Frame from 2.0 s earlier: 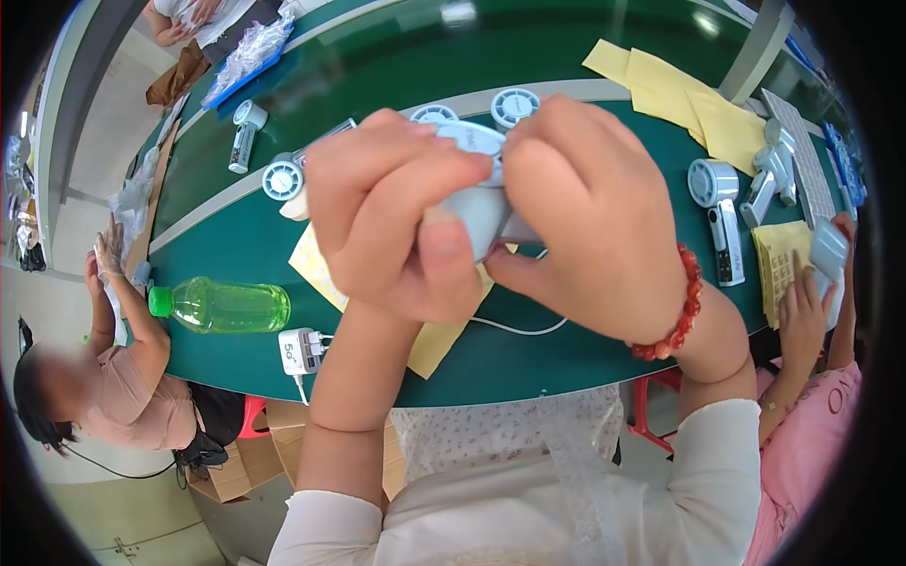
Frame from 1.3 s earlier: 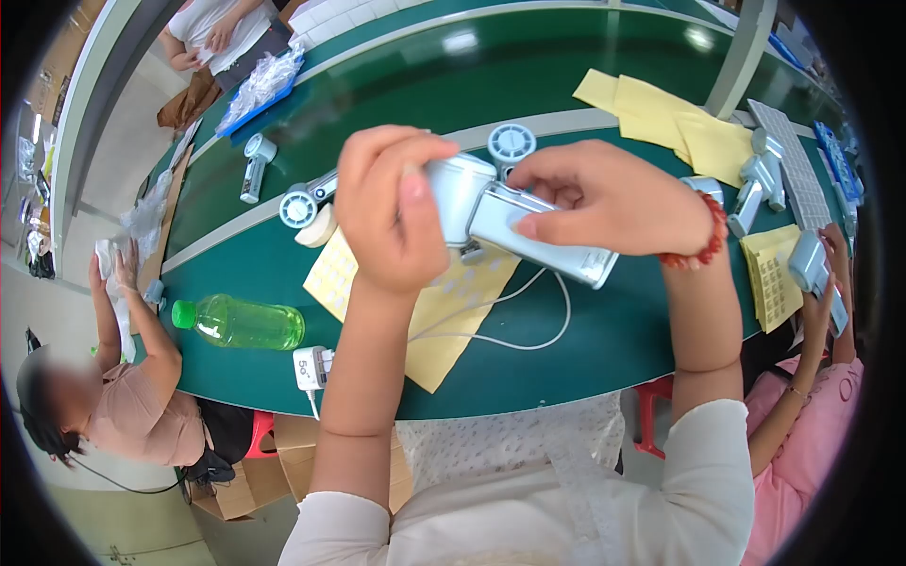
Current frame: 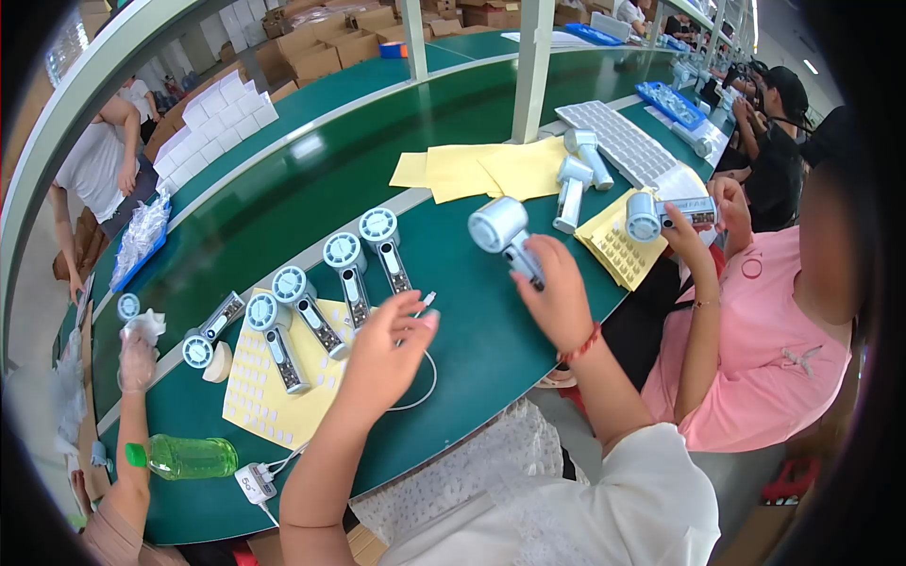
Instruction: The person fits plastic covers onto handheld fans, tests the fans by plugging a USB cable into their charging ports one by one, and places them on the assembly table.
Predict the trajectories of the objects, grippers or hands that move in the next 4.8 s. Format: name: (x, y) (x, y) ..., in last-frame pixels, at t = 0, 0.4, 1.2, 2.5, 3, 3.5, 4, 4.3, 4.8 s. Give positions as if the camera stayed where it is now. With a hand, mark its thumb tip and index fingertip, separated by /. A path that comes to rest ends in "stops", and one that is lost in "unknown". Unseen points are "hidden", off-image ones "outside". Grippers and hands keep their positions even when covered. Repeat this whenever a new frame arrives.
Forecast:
light blue handheld fan: (512, 243) (328, 274) (270, 290) (275, 288) (279, 318) (260, 277) (236, 307) (212, 335) (250, 375)
light blue handheld fan: (572, 191) (572, 191) (523, 149) (346, 250) (356, 276) (336, 223) (346, 236) (391, 188) (442, 233)
left hand: (432, 323)/(421, 300) (340, 302)/(320, 262) (254, 281)/(284, 263) (303, 310)/(268, 262) (285, 331)/(280, 333) (266, 281)/(255, 257) (200, 303)/(267, 252) (229, 333)/(184, 314) (261, 372)/(219, 356)
right hand: (520, 277)/(530, 245) (476, 207)/(501, 165) (530, 152)/(523, 146) (346, 260)/(317, 226) (368, 271)/(357, 280) (345, 247)/(331, 208) (379, 242)/(315, 240) (389, 195)/(417, 180) (444, 234)/(473, 208)

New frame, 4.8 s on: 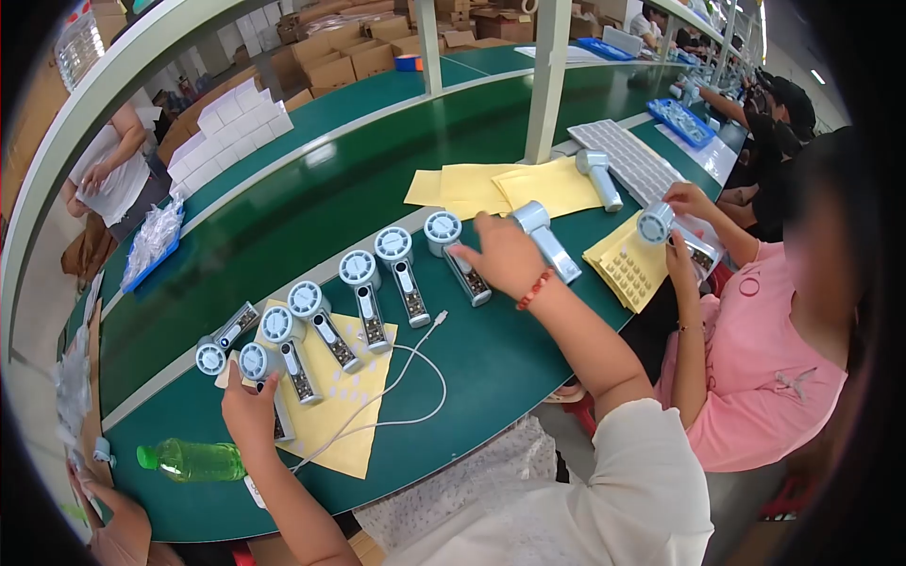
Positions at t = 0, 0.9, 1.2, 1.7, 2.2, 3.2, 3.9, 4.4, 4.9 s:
light blue handheld fan: (544, 238) (415, 283) (334, 293) (322, 284) (289, 267) (320, 276) (338, 296) (289, 255) (279, 269)
light blue handheld fan: (599, 177) (599, 177) (597, 163) (547, 169) (339, 240) (347, 268) (369, 276) (349, 235) (368, 227)
left hand: (275, 382)/(234, 365) (441, 312)/(426, 273) (356, 284)/(342, 260) (321, 284)/(313, 254) (261, 272)/(274, 266) (302, 317)/(274, 272) (303, 319)/(270, 309) (267, 268)/(270, 257) (214, 291)/(272, 253)
right hand: (458, 256)/(486, 231) (465, 315)/(445, 261) (571, 167)/(591, 157) (543, 177)/(544, 175) (352, 219)/(342, 223) (356, 291)/(331, 246) (384, 266)/(371, 242) (363, 225)/(351, 225) (391, 228)/(368, 196)

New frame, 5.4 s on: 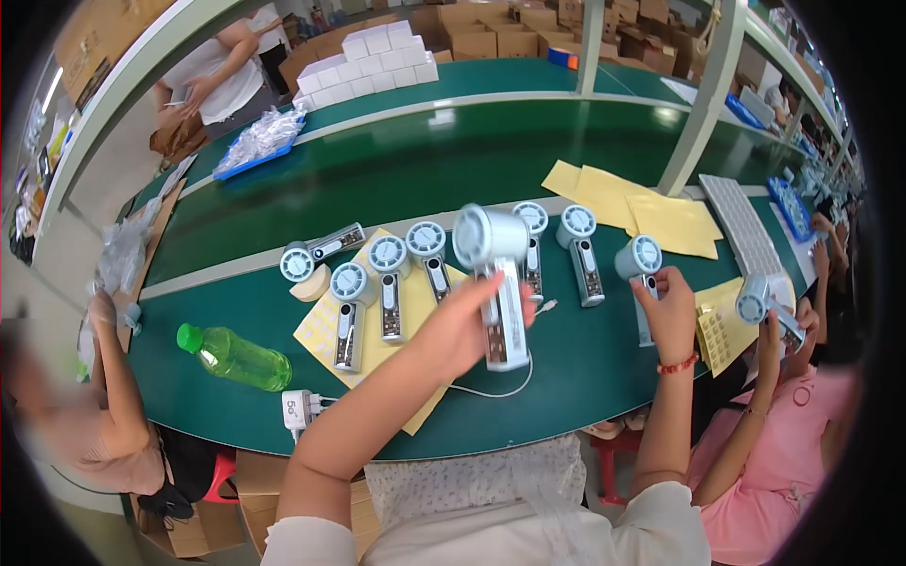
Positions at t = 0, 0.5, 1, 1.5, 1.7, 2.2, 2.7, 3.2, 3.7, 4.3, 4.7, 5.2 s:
light blue handheld fan: (495, 280) (515, 367) (515, 356) (517, 358) (517, 358) (543, 372) (561, 385) stops
light blue handheld fan: (643, 283) (633, 289) (620, 285) stops
left hand: (490, 265)/(516, 278) (534, 388)/(527, 347) (530, 379)/(502, 348) (526, 385)/(502, 349) (526, 385)/(501, 350) (535, 417)/(529, 370) (538, 424)/(547, 399) (533, 405)/(541, 389) (528, 400)/(535, 389) (526, 390)/(530, 382) stops
right hand: (637, 284)/(656, 282) (633, 289)/(652, 279) (538, 373)/(545, 316) (510, 363)/(524, 309) (509, 359)/(524, 310) (538, 369)/(550, 321) (606, 326)/(611, 294) (621, 236)/(619, 210) (576, 222)/(575, 210) (581, 214)/(577, 209) (542, 215)/(540, 189) (525, 227)/(523, 204)

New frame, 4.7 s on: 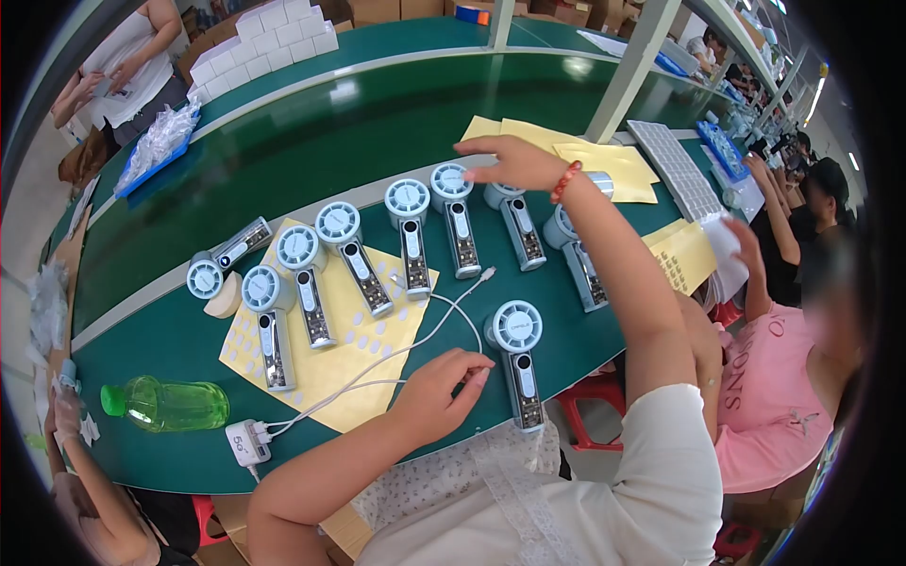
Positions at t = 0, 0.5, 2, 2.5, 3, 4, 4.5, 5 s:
light blue handheld fan: (457, 215) (458, 217) (420, 232) stops
left hand: (480, 376)/(485, 365) (480, 376)/(487, 367) (465, 360)/(441, 305) (451, 352)/(405, 296) (456, 354)/(405, 298) (453, 356)/(402, 301) (470, 376)/(432, 319) (465, 374)/(424, 318)
right hand: (467, 176)/(461, 148) (449, 192)/(442, 166) (391, 201)/(392, 187) (357, 207)/(326, 190) (328, 231)/(316, 218) (342, 230)/(320, 214) (289, 255)/(287, 222) (304, 243)/(295, 228)

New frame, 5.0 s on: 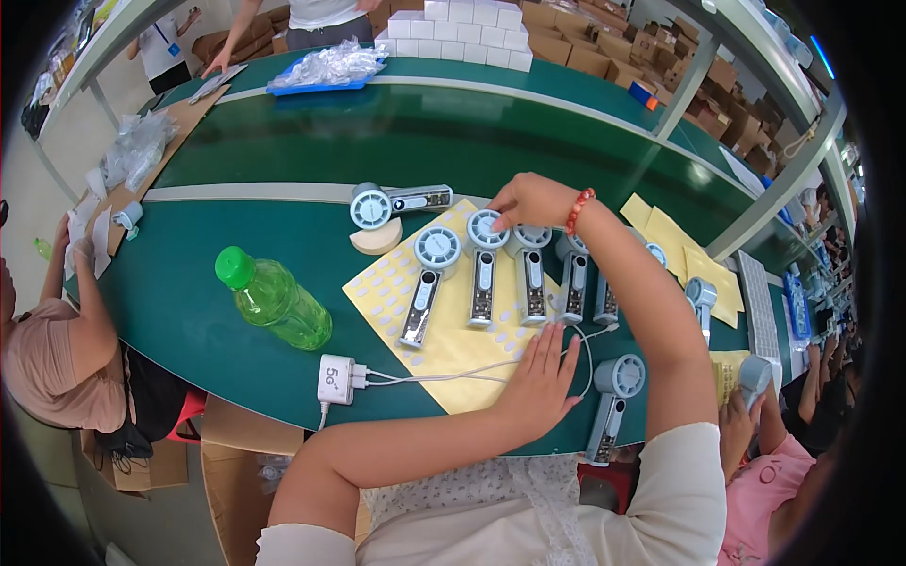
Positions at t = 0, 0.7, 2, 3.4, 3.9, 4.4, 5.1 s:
light blue handheld fan: (613, 405) (613, 405) (613, 405) (613, 405) (613, 405) (624, 358) (591, 186)
white USB cable: (487, 378) (487, 378) (487, 378) (487, 378) (487, 378) (487, 378) (544, 398)
right hand: (498, 230)/(489, 213) (494, 227)/(486, 214) (426, 240)/(420, 235) (457, 216)/(430, 185) (638, 423)/(661, 414) (629, 402)/(633, 376) (587, 342)/(585, 328)

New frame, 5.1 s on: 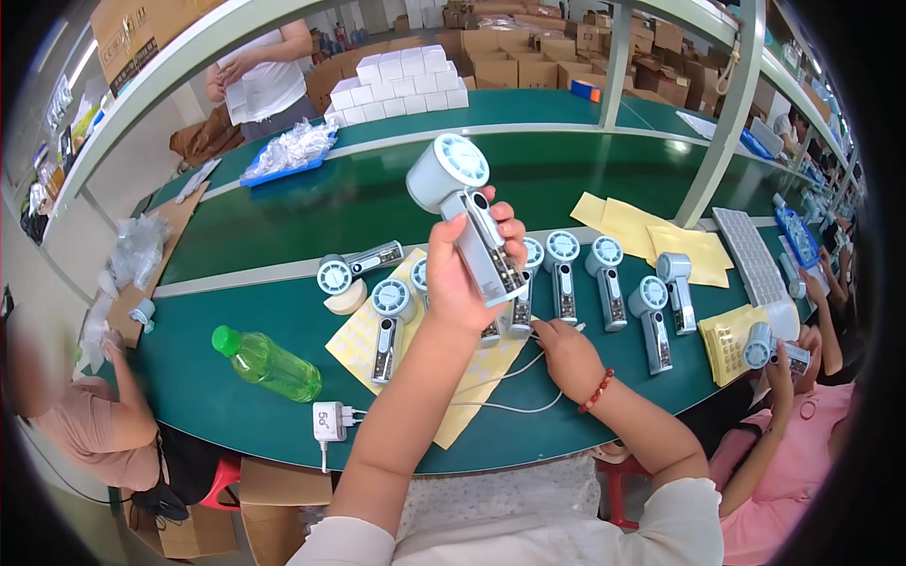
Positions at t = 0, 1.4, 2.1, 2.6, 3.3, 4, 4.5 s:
light blue handheld fan: (467, 215) (389, 227) (393, 218) (400, 201) (407, 206) (459, 184) (411, 167)
white USB cable: (524, 409) (517, 359) (508, 371) (492, 374) (473, 384) (473, 365) (425, 353)
left hand: (458, 217)/(488, 192) (436, 222)/(428, 211) (374, 196)/(400, 192) (390, 198)/(412, 178) (382, 209)/(421, 185) (484, 186)/(475, 181) (428, 162)/(421, 171)
right hand: (548, 349)/(541, 336) (505, 242)/(504, 238) (481, 278)/(486, 283) (483, 284)/(488, 281) (473, 305)/(486, 306) (505, 270)/(505, 260) (489, 296)/(485, 257)

